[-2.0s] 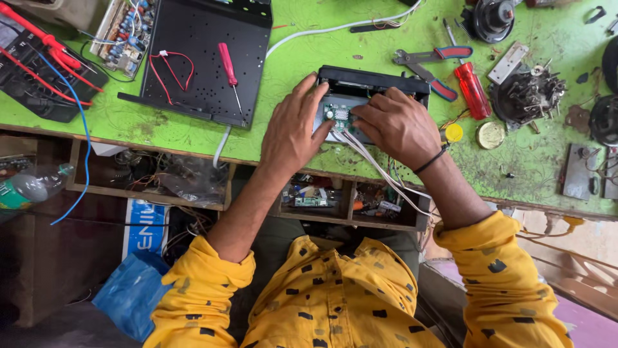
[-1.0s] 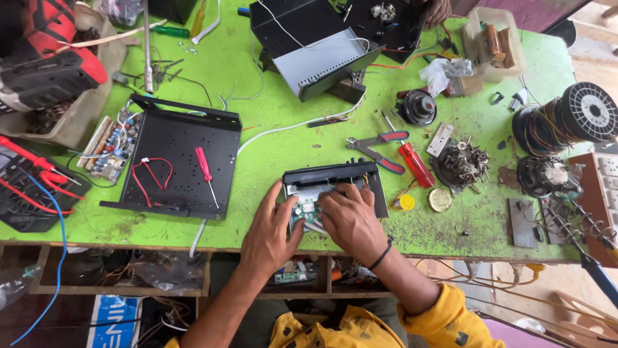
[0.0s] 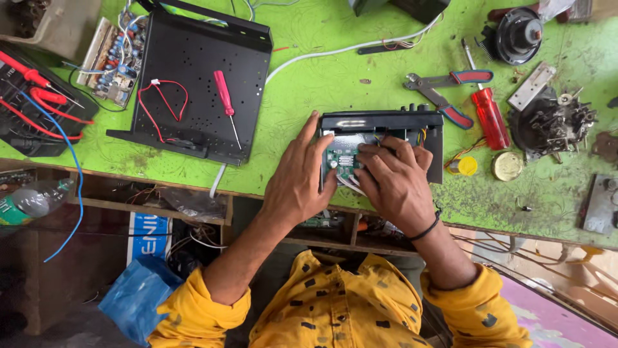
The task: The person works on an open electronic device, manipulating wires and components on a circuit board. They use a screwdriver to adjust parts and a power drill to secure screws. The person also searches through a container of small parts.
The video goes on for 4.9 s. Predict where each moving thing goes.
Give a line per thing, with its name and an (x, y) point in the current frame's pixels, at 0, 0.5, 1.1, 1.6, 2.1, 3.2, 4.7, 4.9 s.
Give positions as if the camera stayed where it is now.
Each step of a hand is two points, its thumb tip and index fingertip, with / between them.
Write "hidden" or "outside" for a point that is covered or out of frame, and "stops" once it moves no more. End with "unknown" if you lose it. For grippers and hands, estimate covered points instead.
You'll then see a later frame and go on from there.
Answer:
left hand: (332, 172)/(328, 134) (334, 178)/(329, 140) (334, 180)/(335, 150) (334, 178)/(334, 146) (329, 171)/(338, 147) (326, 160)/(336, 138) (325, 180)/(326, 141) (325, 179)/(326, 140)

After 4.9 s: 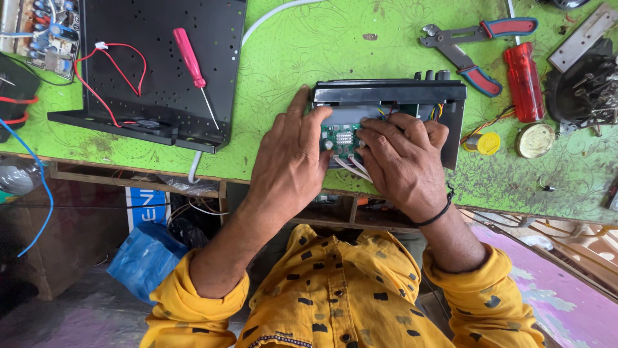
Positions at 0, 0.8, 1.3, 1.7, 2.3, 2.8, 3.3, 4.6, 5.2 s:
small green circuit board: (343, 139) (345, 142) (340, 139) (343, 139) (342, 137) (342, 128) (342, 117) stops
open black device chassis with knobs: (388, 119) (390, 120) (387, 119) (387, 120) (385, 115) (383, 110) (380, 98) stops
bunch of white wires: (355, 168) (355, 168) (355, 168) (355, 168) (355, 168) (355, 168) (355, 168) (370, 199) (378, 180)
left hand: (322, 150)/(322, 106) (329, 154)/(326, 106) (319, 150)/(322, 105) (322, 144)/(335, 113) (317, 140)/(341, 126) (323, 138)/(340, 126) (324, 123)/(343, 108) stops
right hand: (361, 152)/(362, 131) (365, 154)/(363, 134) (361, 152)/(360, 134) (359, 153)/(360, 133) (357, 148)/(359, 129) (406, 185)/(408, 171) (456, 154)/(453, 156) (370, 210)/(378, 180) (391, 192)/(386, 171)

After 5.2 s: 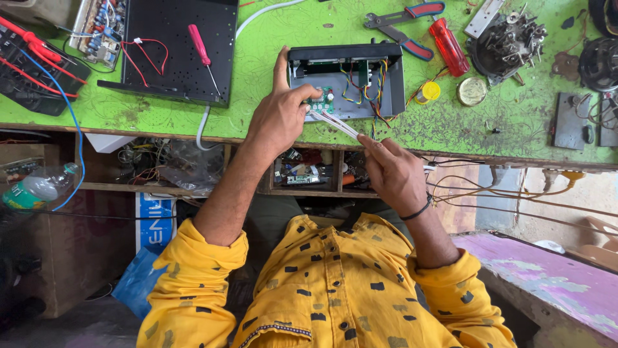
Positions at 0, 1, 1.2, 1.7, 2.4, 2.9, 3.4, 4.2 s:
bunch of white wires: (351, 132) (350, 134) (350, 134) (345, 141) (358, 113) (362, 113) (362, 114) (363, 146)
right hand: (368, 154)/(361, 135) (361, 154)/(357, 137) (361, 153)/(357, 136) (352, 162)/(353, 138) (371, 119)/(375, 107) (384, 118)/(388, 118) (384, 122)/(385, 117) (373, 130)/(387, 112)

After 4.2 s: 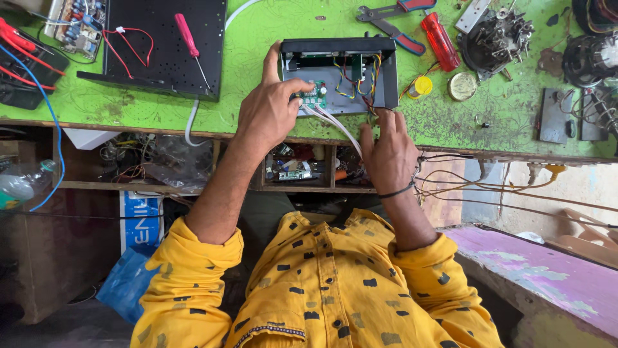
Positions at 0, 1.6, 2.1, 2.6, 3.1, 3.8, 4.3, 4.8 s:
small green circuit board: (312, 95) (311, 96) (309, 96) (309, 101) (327, 112) (334, 112) (329, 113) (328, 112)
open black device chassis with knobs: (339, 75) (336, 75) (334, 76) (336, 80) (341, 93) (350, 98) (348, 97) (345, 96)
twisted red and yellow wire: (425, 74) (418, 42) (430, 52) stops
left hand: (300, 102)/(309, 87) (295, 104)/(306, 87) (295, 105)/(306, 91) (290, 101)/(302, 89) (334, 148)/(332, 114) (350, 158)/(342, 122) (345, 160)/(334, 120) (345, 166)/(333, 118)
right hand: (365, 125)/(379, 107) (455, 63)/(456, 11) (389, 116)/(397, 110) (411, 98)/(407, 82) (393, 116)/(400, 93) (400, 118)/(411, 98) stops

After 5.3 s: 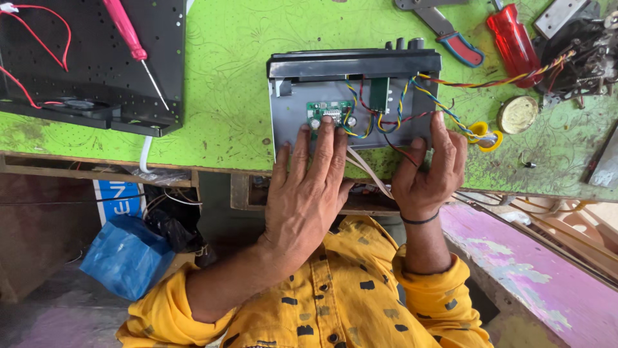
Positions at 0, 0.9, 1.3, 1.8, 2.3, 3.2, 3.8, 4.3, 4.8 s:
small green circuit board: (330, 116) (328, 108) (332, 102) (334, 94) (332, 87) (323, 92) (317, 112) (321, 128) (327, 129)
open black device chassis with knobs: (353, 102) (351, 92) (353, 90) (354, 86) (354, 86) (354, 86) (366, 101) (370, 114) (371, 115)
bunch of white wires: (370, 173) (359, 140) (365, 131) (374, 132) (375, 123) (397, 154) (414, 179) stops
left hand: (344, 188)/(339, 130) (328, 165)/(335, 121) (331, 153)/(335, 115) (334, 144)/(344, 107) (325, 137)/(341, 96) (273, 107)/(276, 65) (305, 134)/(285, 61) (297, 150)/(289, 97) (303, 146)/(292, 96)
right hand: (422, 138)/(439, 113) (377, 156)/(373, 135) (389, 142)/(380, 120) (380, 161)/(384, 138) (384, 163)/(391, 129) (327, 107)/(339, 88) (310, 129)/(331, 100) (311, 141)/(336, 121) (317, 141)/(341, 124)

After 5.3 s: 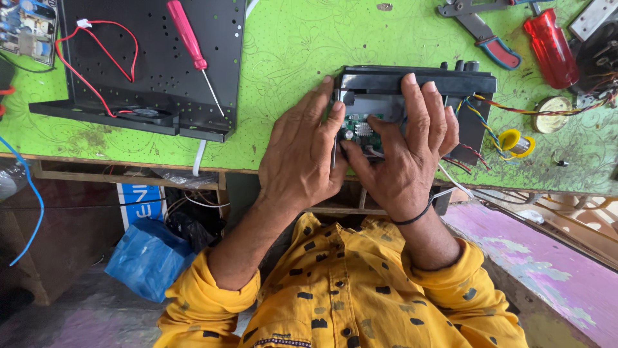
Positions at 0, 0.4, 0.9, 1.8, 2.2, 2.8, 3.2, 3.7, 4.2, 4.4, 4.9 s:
small green circuit board: (361, 130) (362, 122) (368, 113) (357, 106) (356, 106) (357, 106) (360, 108) (358, 123) (352, 128) (352, 128) (360, 121)
open black device chassis with knobs: (413, 117) (410, 106) (410, 108) (410, 108) (410, 108) (410, 108) (410, 108) (410, 110) (413, 111) (411, 111) (409, 104)
bunch of white wires: (452, 180) (452, 180) (452, 180) (408, 160) (396, 156) (385, 148) (394, 158) (365, 152) stops
left hand: (337, 147)/(337, 103) (344, 136)/(346, 112) (355, 97)/(354, 88) (353, 103)/(345, 97) (350, 105)/(342, 97) (349, 106)/(343, 99) (352, 107)/(344, 100) (340, 113)/(336, 93) (351, 132)/(329, 69) (350, 136)/(326, 64) (347, 105)/(332, 36)
right hand: (351, 143)/(374, 126) (348, 126)/(373, 106) (352, 110)/(366, 98) (433, 171)/(441, 158) (383, 157)/(400, 132) (380, 153)/(383, 137) (403, 151)/(410, 141) (369, 139)/(373, 120) (367, 147)/(369, 128) (365, 149)/(368, 130) (370, 127)/(375, 106)

